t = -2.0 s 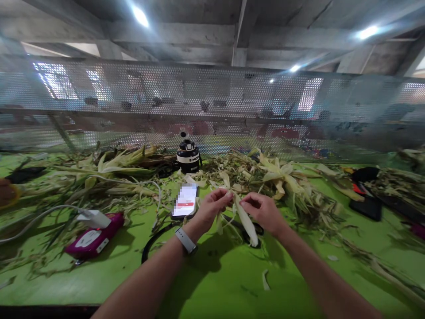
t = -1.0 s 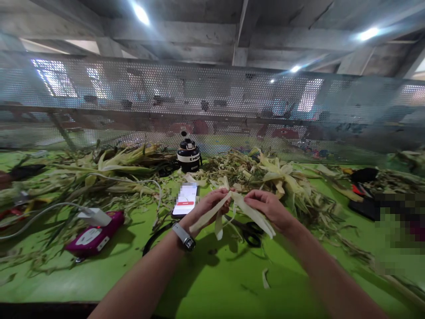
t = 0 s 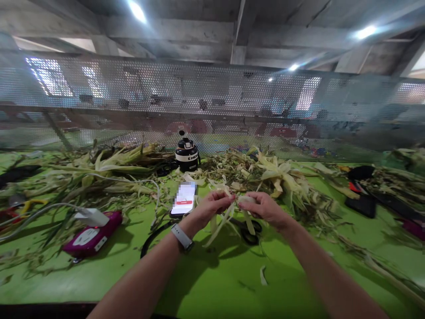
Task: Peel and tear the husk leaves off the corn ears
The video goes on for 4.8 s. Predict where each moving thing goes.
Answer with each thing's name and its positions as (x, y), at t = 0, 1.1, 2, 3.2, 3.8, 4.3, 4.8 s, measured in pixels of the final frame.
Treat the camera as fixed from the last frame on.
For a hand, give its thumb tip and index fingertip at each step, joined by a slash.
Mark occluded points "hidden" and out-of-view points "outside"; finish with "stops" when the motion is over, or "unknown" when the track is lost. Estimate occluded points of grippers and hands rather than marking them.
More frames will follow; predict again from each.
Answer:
pale green corn husk strips: (236, 204) (235, 204) (236, 206) (246, 199) (244, 200) (250, 217) (242, 199)
left hand: (236, 198)/(232, 204) (236, 199)/(233, 203) (239, 201)/(233, 206) (242, 200)/(243, 202) (242, 198)/(239, 198) (261, 230)/(260, 236) (241, 199)/(241, 199)
right hand: (238, 205)/(244, 209) (238, 201)/(241, 200) (240, 198)/(240, 200) (270, 177)/(268, 174) (243, 194)/(238, 202) (244, 194)/(239, 191) (245, 192)/(248, 201)

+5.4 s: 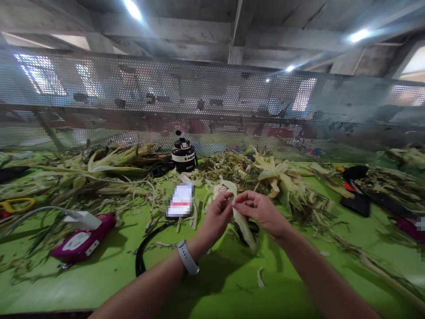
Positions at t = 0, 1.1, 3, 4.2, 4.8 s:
pale green corn husk strips: (235, 208) (233, 204) (231, 203) (230, 203) (228, 202)
left hand: (240, 203)/(235, 197) (238, 201)/(235, 212) unknown
right hand: (234, 205)/(236, 205) (240, 194)/(234, 197) (238, 201)/(236, 201) stops

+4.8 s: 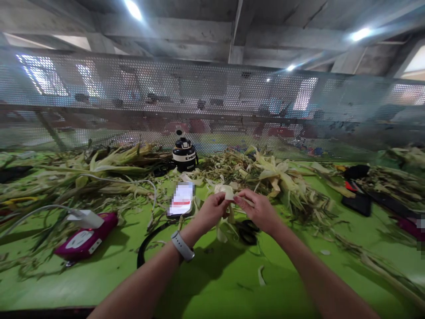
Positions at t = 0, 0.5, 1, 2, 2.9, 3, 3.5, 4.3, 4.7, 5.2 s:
pale green corn husk strips: (229, 201) (226, 205) (232, 204) (230, 203) (239, 200) (239, 200) (238, 199) (226, 199) (229, 200) (238, 201)
left hand: (236, 199)/(231, 206) (226, 193)/(229, 201) (227, 195)/(228, 204) unknown
right hand: (236, 198)/(236, 203) (226, 208)/(231, 216) (230, 206)/(234, 215) (233, 201)/(238, 206) (243, 192)/(239, 192) (243, 192)/(239, 192) (246, 185)/(243, 195) (235, 216)/(226, 208) (230, 209)/(227, 209) (245, 196)/(241, 195)

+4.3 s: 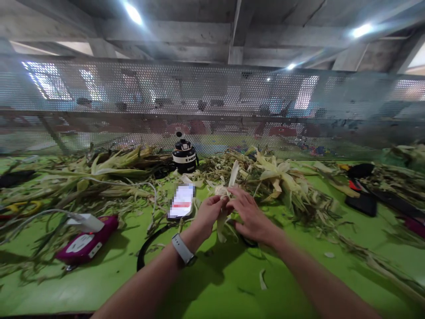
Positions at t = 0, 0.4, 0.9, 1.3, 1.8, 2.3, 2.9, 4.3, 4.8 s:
pale green corn husk strips: (226, 200) (229, 202) (238, 203) (239, 198) (239, 198) (239, 199) (241, 197) (236, 202) (237, 200)
left hand: (234, 198)/(230, 202) (234, 201)/(232, 203) (234, 207)/(236, 211) (234, 202)/(237, 202) (237, 201)/(237, 203) (231, 198)/(229, 193) (235, 200)/(238, 199) (230, 194)/(230, 194) (229, 196)/(228, 196)
right hand: (236, 217)/(226, 210) (230, 210)/(227, 211) (245, 197)/(241, 197) (246, 194)/(245, 197) (243, 196)/(244, 200) (240, 196)/(241, 198) (238, 200)/(240, 196) (235, 198)/(232, 206) (240, 194)/(244, 200)

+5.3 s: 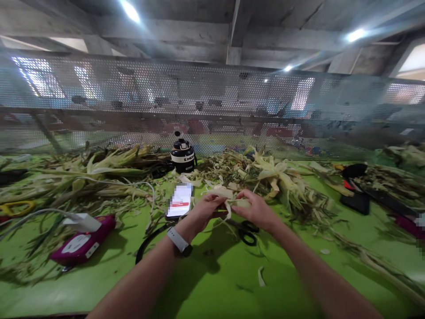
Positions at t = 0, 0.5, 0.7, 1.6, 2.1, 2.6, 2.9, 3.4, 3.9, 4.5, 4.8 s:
pale green corn husk strips: (228, 200) (226, 205) (229, 206) (225, 206) (227, 202) (229, 201) (228, 201) (228, 202) (234, 205) (239, 206) (238, 205)
left hand: (230, 199)/(227, 201) (232, 202)/(228, 205) (234, 201)/(228, 207) (229, 197)/(227, 202) (230, 194)/(225, 197) (230, 194)/(228, 195) (230, 196)/(225, 198) (229, 197)/(224, 200) (236, 200)/(230, 204) (240, 206)/(234, 205) (239, 206)/(231, 201)
right hand: (233, 209)/(236, 203) (230, 209)/(226, 200) (234, 203)/(231, 204) (229, 211)/(227, 215) (229, 209)/(231, 214) (234, 199)/(235, 204) (234, 203)/(232, 205) (230, 209)/(230, 211) (234, 200)/(236, 203) (236, 195)/(239, 199) (236, 195)/(240, 195)

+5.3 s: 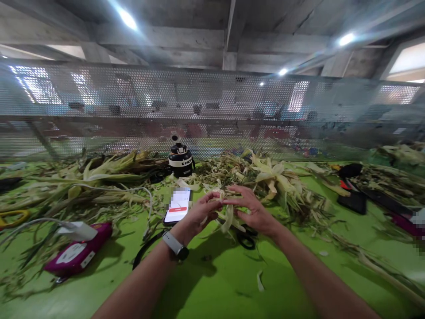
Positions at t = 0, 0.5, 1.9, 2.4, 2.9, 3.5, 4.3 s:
left hand: (226, 201)/(221, 198) (228, 204)/(223, 202) (233, 207)/(223, 204) (233, 207)/(221, 206) (231, 207)/(224, 205) (233, 205)/(226, 204) (233, 208)/(231, 202)
right hand: (236, 208)/(223, 201) (231, 211)/(225, 209) (229, 206)/(231, 206) (230, 204)/(230, 206) (233, 205)/(234, 207) (233, 203)/(235, 206) (235, 202)/(235, 203)

